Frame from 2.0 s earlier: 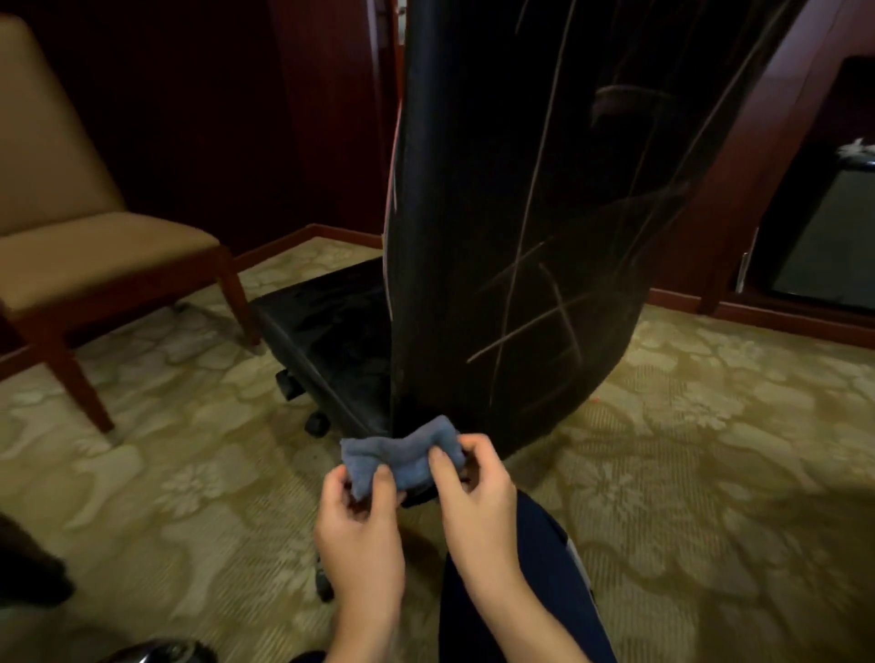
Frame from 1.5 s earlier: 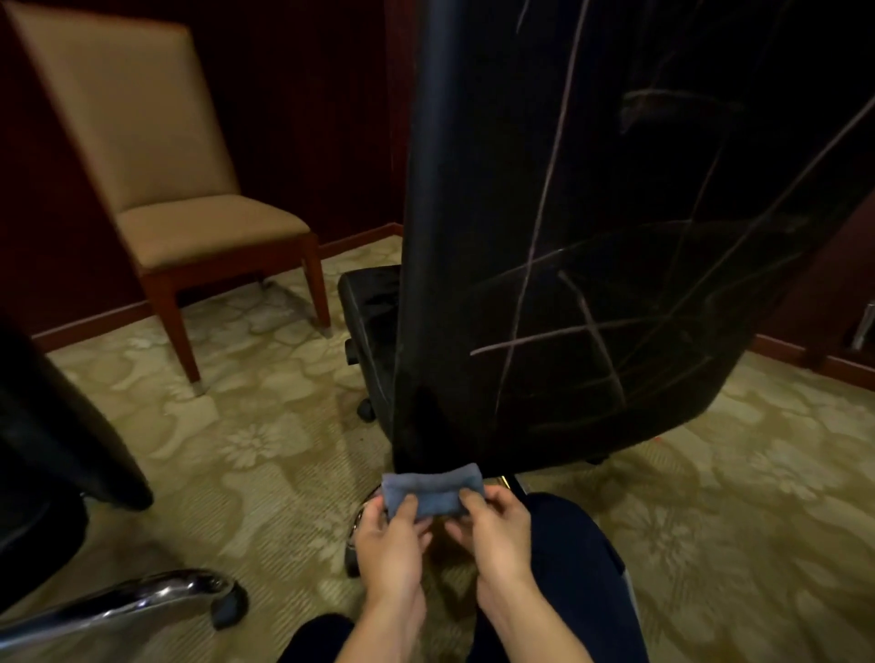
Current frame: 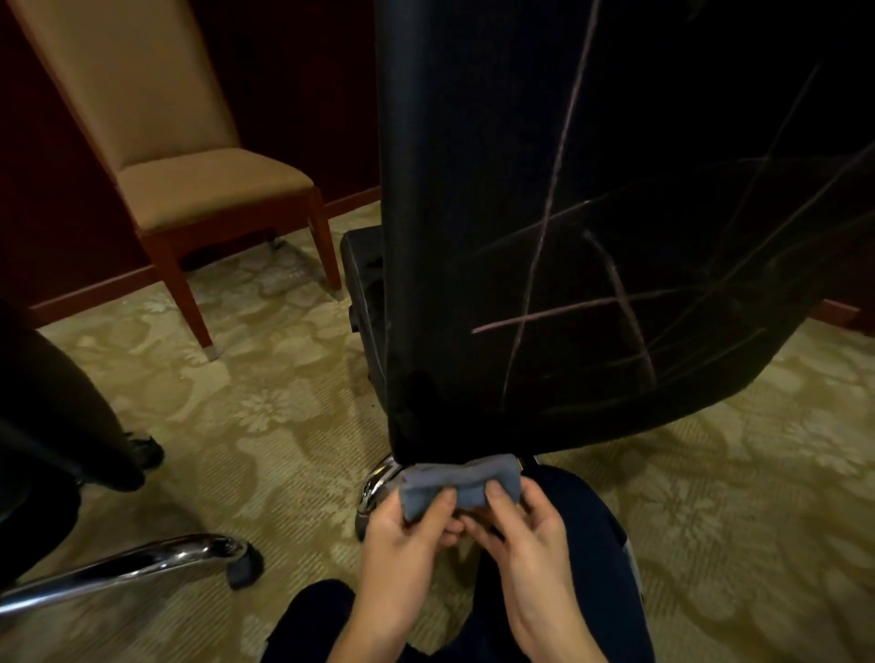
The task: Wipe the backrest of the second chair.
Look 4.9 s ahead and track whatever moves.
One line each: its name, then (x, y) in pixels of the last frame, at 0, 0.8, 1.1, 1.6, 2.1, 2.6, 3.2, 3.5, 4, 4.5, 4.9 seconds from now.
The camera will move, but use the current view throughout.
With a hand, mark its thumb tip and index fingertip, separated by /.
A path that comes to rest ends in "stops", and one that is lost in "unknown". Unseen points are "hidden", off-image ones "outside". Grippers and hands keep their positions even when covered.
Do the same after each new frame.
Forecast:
blue cloth: (459, 484) (459, 344) (425, 387) (371, 344) (351, 242) outside outside (355, 151) outside (404, 325) (415, 141)
left hand: (449, 492)/(453, 483) (432, 344)/(418, 341) (405, 385)/(395, 385) (343, 339)/(303, 320) (316, 227)/(273, 207) outside outside (333, 146)/(316, 155) outside (391, 319)/(378, 324) (383, 132)/(367, 149)
right hand: (488, 482)/(478, 473) (499, 345)/(526, 336) (456, 384)/(490, 388) (394, 343)/(430, 346) (393, 236)/(424, 233) unknown

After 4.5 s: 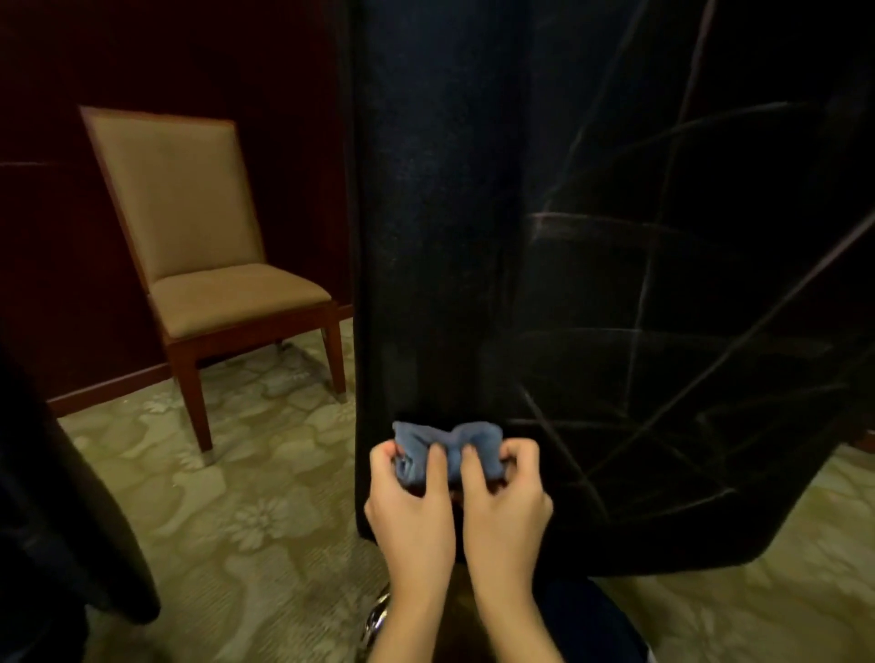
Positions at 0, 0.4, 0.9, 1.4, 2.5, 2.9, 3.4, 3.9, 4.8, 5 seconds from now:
blue cloth: (447, 451) (476, 315) (475, 570) (516, 470) (594, 525) (601, 497) (519, 507) (594, 485) (715, 462) (689, 547)
left hand: (433, 444)/(424, 449) (449, 307)/(441, 322) (459, 559)/(453, 564) (490, 460)/(480, 462) (573, 516)/(562, 519) (578, 482)/(567, 490) (495, 494)/(492, 502) (566, 471)/(561, 475) (689, 454)/(687, 462) (668, 536)/(662, 539)
right hand: (471, 444)/(486, 452) (510, 306)/(528, 313) (499, 561)/(509, 566) (548, 464)/(569, 461) (620, 521)/(635, 521) (627, 496)/(643, 501) (547, 512)/(561, 514) (630, 490)/(648, 489) (748, 466)/(773, 471) (713, 547)/(733, 552)

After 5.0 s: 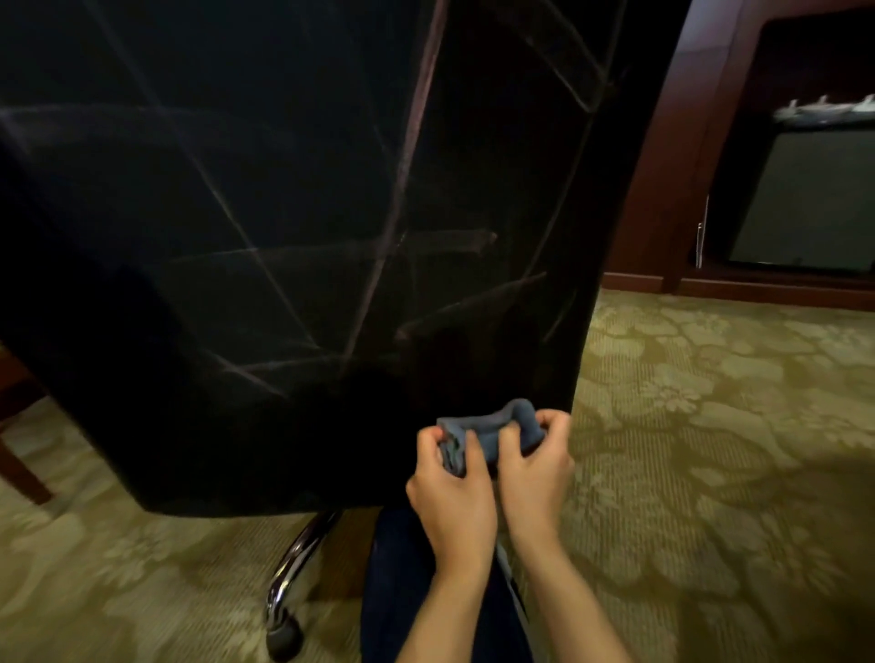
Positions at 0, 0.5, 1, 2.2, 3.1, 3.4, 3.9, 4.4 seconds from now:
blue cloth: (489, 432) (584, 230) (529, 357) (419, 417) (302, 380) (228, 337) (261, 429) (8, 127)
left hand: (469, 429)/(460, 434) (559, 238)/(546, 250) (500, 355)/(497, 359) (400, 416)/(389, 423) (266, 373)/(256, 383) (197, 343)/(185, 358) (237, 428)/(233, 432) outside
right hand: (513, 424)/(526, 423) (619, 214)/(639, 212) (558, 344)/(567, 346) (445, 404)/(457, 401) (338, 365)/(351, 363) (252, 332)/(280, 325) (289, 412)/(300, 407) (57, 96)/(94, 97)

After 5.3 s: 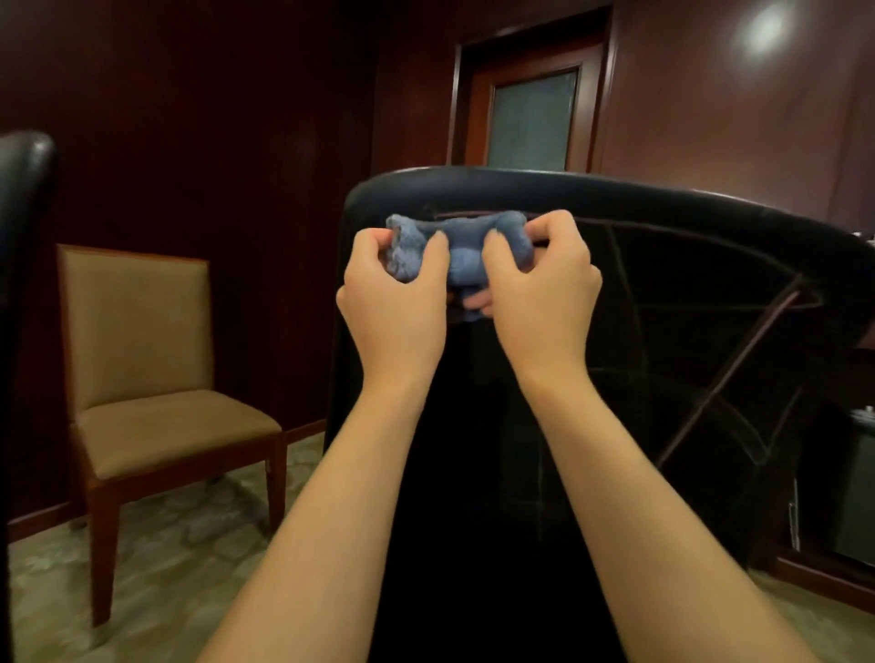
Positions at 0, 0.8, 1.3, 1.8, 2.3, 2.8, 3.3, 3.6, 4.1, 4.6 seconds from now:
blue cloth: (459, 249) (424, 183) (455, 159) (459, 289) (522, 231) (466, 288) (508, 318) (492, 403) (505, 382) (479, 532)
left hand: (433, 236)/(417, 245) (387, 167)/(379, 178) (411, 135)/(404, 147) (441, 266)/(425, 275) (497, 229)/(485, 224) (451, 275)/(442, 276) (490, 306)/(482, 311) (474, 389)/(462, 395) (489, 374)/(477, 380) (460, 519)/(446, 517)
right hand: (502, 234)/(509, 242) (469, 163)/(482, 168) (501, 150)/(512, 158) (482, 272)/(501, 287) (540, 236)/(560, 245) (490, 276)/(504, 282) (528, 316)/(553, 324) (514, 394)/(527, 399) (532, 385)/(547, 388) (500, 522)/(513, 524)

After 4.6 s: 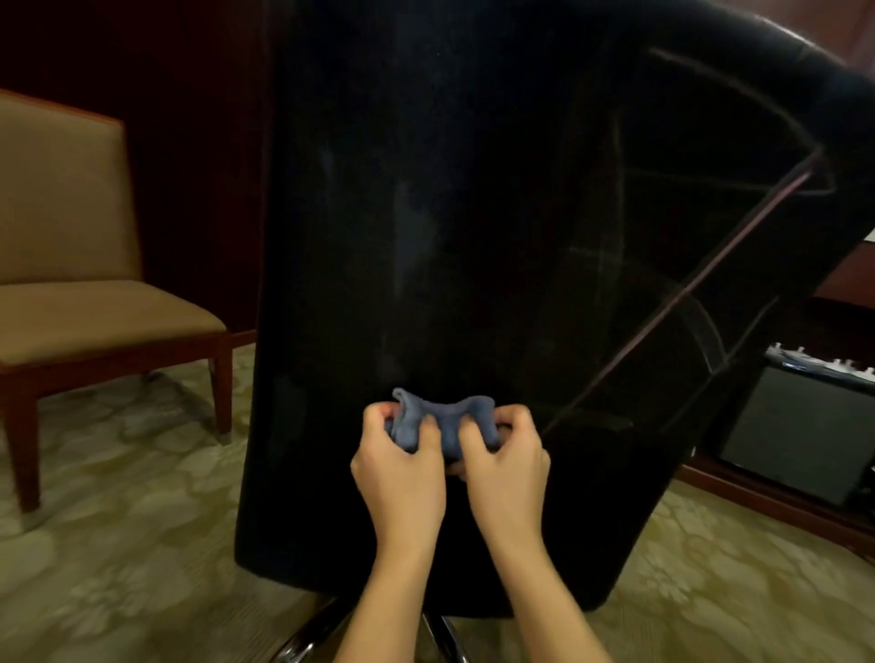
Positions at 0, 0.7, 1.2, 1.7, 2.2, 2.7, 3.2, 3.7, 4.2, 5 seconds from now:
blue cloth: (444, 422) (460, 366) (423, 450) (565, 276) (516, 443) (607, 169) (515, 280) (593, 16) (602, 154) (687, 140)
black leather office chair: (506, 287) (506, 287) (506, 287) (506, 287) (506, 287) (506, 287) (506, 287) (506, 287) (506, 287) (585, 307)
left hand: (425, 410)/(411, 407) (440, 358)/(424, 353) (409, 441)/(397, 442) (544, 270)/(524, 270) (496, 429)/(489, 428) (575, 159)/(553, 152) (494, 267)/(491, 275) (559, 29)/(549, 31) (565, 131)/(550, 133) (670, 118)/outside
right hand: (466, 415)/(479, 416) (484, 369)/(499, 365) (444, 448)/(457, 445) (599, 277)/(616, 277) (533, 446)/(542, 447) (653, 167)/(673, 173) (532, 275)/(560, 270) (647, 6)/outside (650, 149)/(679, 159) (722, 119)/(794, 43)

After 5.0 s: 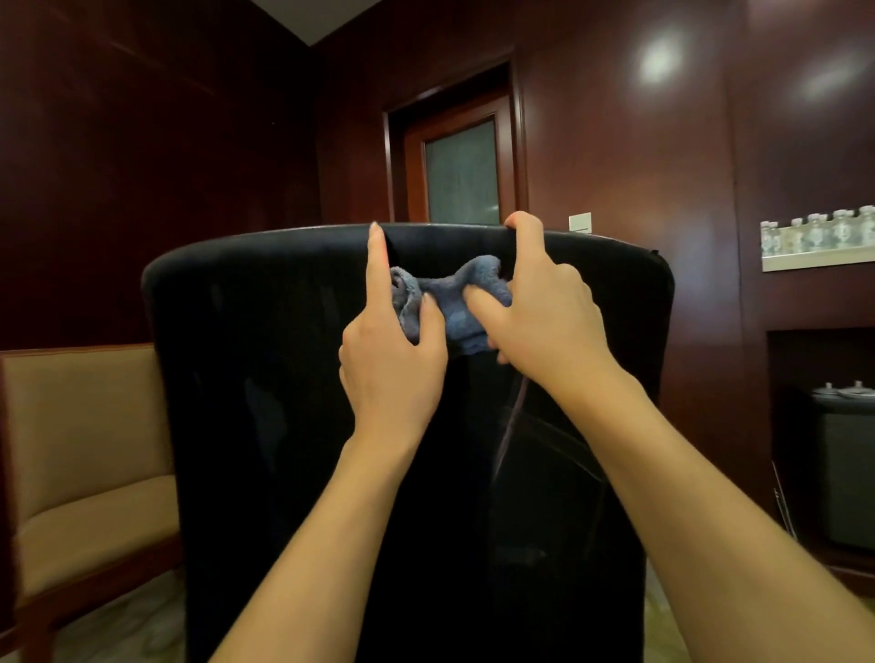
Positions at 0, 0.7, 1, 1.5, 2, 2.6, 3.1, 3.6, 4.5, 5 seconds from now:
blue cloth: (451, 303) (468, 249) (375, 255) (495, 301) (539, 371) (572, 416) (535, 621) (501, 524) (453, 625) (453, 649)
black leather office chair: (410, 458) (390, 468) (373, 479) (361, 493) (376, 493) stops
left hand: (425, 295)/(367, 223) (437, 218)/(430, 220) (369, 228)/(368, 218) (461, 272)/(410, 192) (509, 349)/(450, 294) (544, 407)/(462, 346) (528, 618)/(457, 539) (476, 519)/(434, 505) (446, 654)/(428, 604) (442, 657)/(441, 623)
right hand: (473, 282)/(505, 219) (481, 225)/(493, 234) (400, 221)/(425, 216) (513, 286)/(554, 228) (564, 362)/(652, 320) (599, 410)/(655, 379) (551, 603)/(585, 611) (525, 520)/(567, 518) (495, 642)/(503, 611) (490, 661)/(496, 634)

